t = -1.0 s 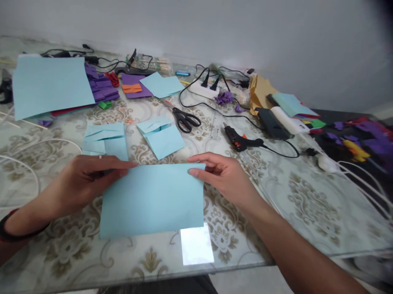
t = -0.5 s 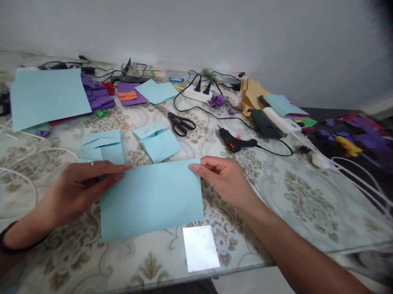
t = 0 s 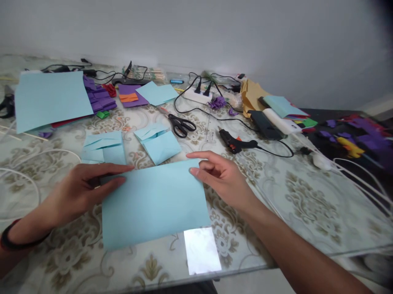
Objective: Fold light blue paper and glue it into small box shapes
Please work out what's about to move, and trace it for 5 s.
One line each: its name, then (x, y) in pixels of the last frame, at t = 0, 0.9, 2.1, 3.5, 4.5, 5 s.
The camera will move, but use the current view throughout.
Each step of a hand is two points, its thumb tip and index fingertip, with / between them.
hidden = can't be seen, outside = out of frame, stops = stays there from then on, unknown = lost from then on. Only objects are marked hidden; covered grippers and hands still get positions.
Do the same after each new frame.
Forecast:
large light blue paper sheet folded in half: (156, 203) (154, 209) (154, 212) (156, 208) (151, 206) (159, 203)
left hand: (123, 179)/(128, 170) (126, 184)/(139, 175) (129, 186)/(140, 176) (126, 183)/(135, 176) unknown
right hand: (191, 168)/(184, 158) (187, 175)/(181, 175) (186, 177)/(194, 181) (186, 171)/(185, 167) (186, 171)/(183, 167) (190, 168)/(190, 167)

